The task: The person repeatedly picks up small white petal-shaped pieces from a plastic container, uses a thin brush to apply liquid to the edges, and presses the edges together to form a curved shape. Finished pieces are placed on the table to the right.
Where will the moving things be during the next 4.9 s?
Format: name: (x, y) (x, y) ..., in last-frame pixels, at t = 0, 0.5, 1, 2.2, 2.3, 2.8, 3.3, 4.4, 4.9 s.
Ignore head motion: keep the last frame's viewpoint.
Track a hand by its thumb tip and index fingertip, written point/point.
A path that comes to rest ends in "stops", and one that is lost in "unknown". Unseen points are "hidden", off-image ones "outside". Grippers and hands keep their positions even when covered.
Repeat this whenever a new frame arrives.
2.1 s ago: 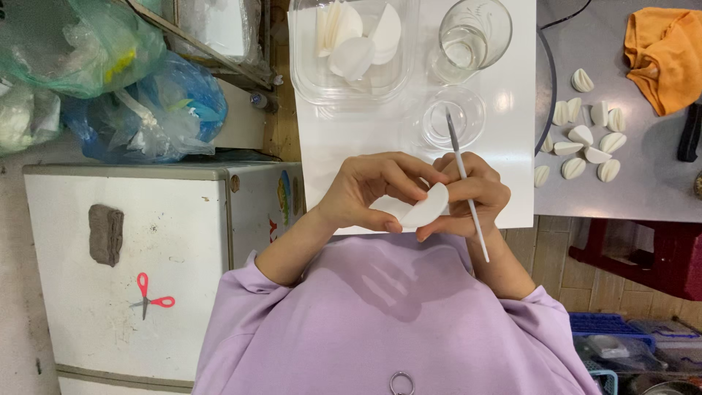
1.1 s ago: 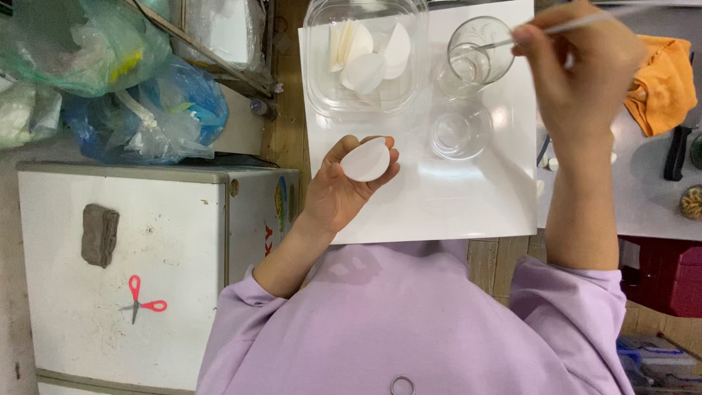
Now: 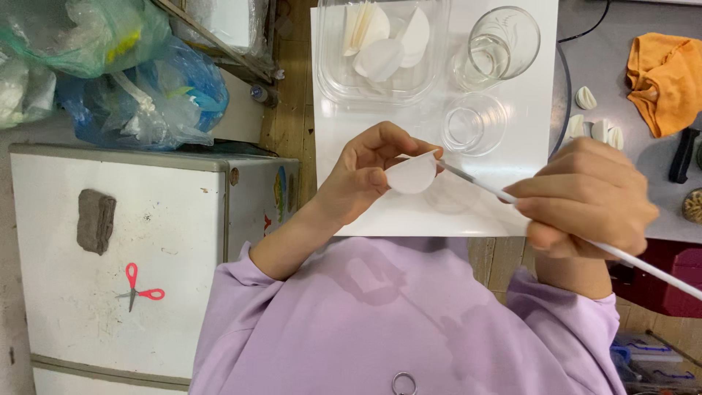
thin white brush: (570, 230) (548, 46) (556, 186) (571, 33) (573, 34) (558, 226) (544, 203) (435, 67) (454, 176)
white petal-shaped piece: (411, 173) (430, 155) (418, 155) (398, 150) (396, 157) (422, 182) (441, 189) (379, 184) (407, 196)
left hand: (389, 179)/(411, 150) (424, 177)/(408, 128) (416, 169)/(436, 116) (358, 155)/(395, 138) (360, 161)/(389, 148) (383, 181)/(415, 170) (420, 220)/(412, 149) (375, 210)/(344, 152) (402, 222)/(362, 163)
right hand: (528, 232)/(530, 199) (520, 50)/(532, 58) (507, 175)/(504, 157) (543, 41)/(550, 45) (546, 42)/(555, 49) (534, 247)/(518, 204) (540, 206)/(498, 175) (395, 111)/(416, 76) (421, 213)/(421, 197)

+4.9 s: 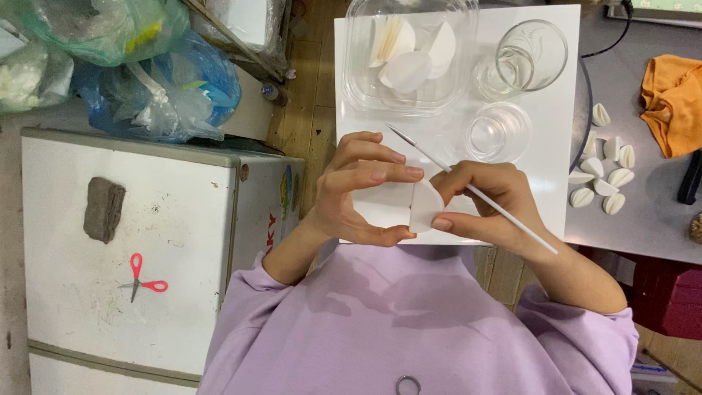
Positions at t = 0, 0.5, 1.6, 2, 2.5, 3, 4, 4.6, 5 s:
thin white brush: (473, 189) (486, 189) (523, 158) (513, 160) (509, 160) (513, 159) (511, 161) (505, 179) (508, 174)
white petal-shaped piece: (426, 205) (431, 200) (457, 153) (450, 150) (451, 150) (452, 150) (449, 152) (445, 173) (439, 178)
white petal-shaped piece: (405, 71) (405, 71) (447, 115) (446, 146) (448, 146) (445, 147) (440, 149) (441, 170) (438, 177)
left hand: (417, 231)/(386, 171) (422, 221)/(397, 176) (425, 117)/(411, 120) (430, 152)/(418, 158) (431, 156)/(420, 162) (428, 155)/(416, 163) (426, 157)/(414, 165) (427, 161)/(407, 140) (425, 177)/(393, 151)
right hand: (437, 224)/(438, 207) (442, 206)/(448, 193) (463, 160)/(501, 168) (455, 158)/(489, 166) (453, 158)/(485, 165) (457, 157)/(489, 166) (453, 160)/(487, 168) (443, 175)/(474, 190) (438, 183)/(467, 183)

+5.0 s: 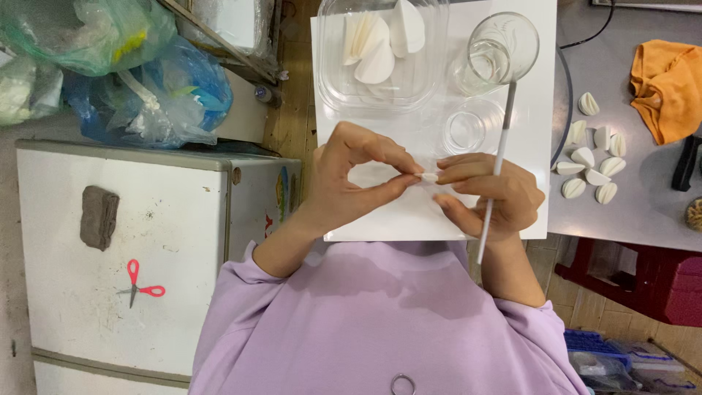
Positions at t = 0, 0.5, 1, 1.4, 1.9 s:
thin white brush: (497, 170) (484, 173) (460, 184) (457, 185) (459, 196)
white petal-shaped piece: (429, 177) (430, 193) (429, 181) (427, 183) (428, 194)
white petal-shaped piece: (426, 177) (426, 193) (427, 181) (424, 183) (426, 194)
left hand: (415, 177)/(381, 152) (417, 202)/(400, 185) (382, 86)/(370, 79) (384, 79)/(377, 60) (379, 81)/(368, 56)
right hand: (428, 182)/(457, 181) (434, 184)/(451, 185) (421, 183)/(436, 178) (418, 183)/(430, 180) (423, 195)/(434, 192)

